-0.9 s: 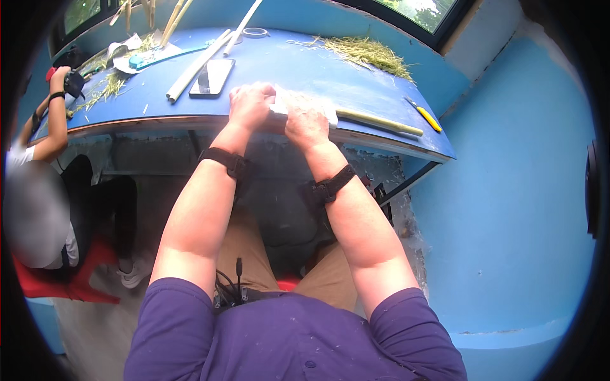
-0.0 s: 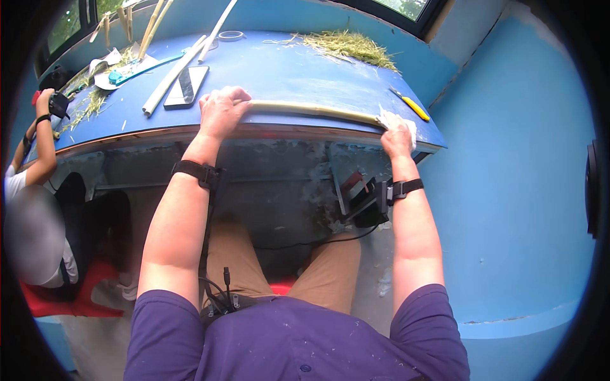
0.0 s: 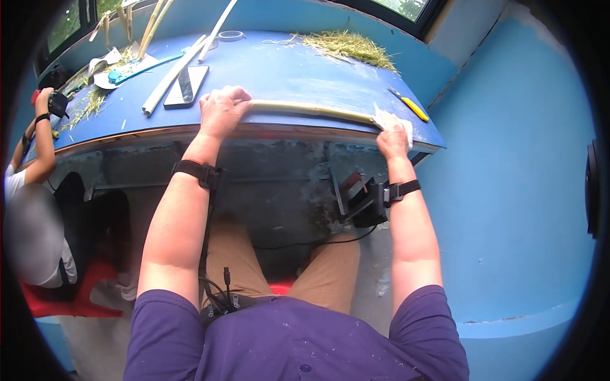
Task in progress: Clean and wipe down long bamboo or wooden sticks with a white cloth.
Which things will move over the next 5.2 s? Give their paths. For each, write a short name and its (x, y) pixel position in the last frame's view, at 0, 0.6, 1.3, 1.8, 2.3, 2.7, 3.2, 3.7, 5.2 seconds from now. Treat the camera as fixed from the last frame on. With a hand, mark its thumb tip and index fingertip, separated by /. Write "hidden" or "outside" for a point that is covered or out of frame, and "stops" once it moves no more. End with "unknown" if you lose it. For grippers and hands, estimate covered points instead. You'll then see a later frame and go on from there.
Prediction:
white cloth: (394, 124) (280, 109) (399, 127) (357, 118) (299, 113) (389, 124) (385, 124) (326, 110) (325, 110)
long green bamboo stick: (310, 109) (312, 112) (319, 113) (311, 112) (313, 114) (324, 112) (327, 113) (319, 113) (316, 111)
left hand: (248, 103)/(246, 99) (243, 107)/(243, 101) (244, 111)/(242, 104) (246, 109)/(245, 103) (245, 114)/(244, 106) (255, 110)/(254, 102) (261, 107)/(259, 104) (278, 116)/(277, 109) (267, 105)/(265, 98)
right hand: (386, 131)/(382, 115) (263, 118)/(261, 105) (394, 132)/(391, 118) (348, 127)/(346, 114) (290, 127)/(286, 111) (383, 129)/(381, 115) (379, 132)/(378, 116) (316, 116)/(313, 104) (314, 114)/(309, 102)

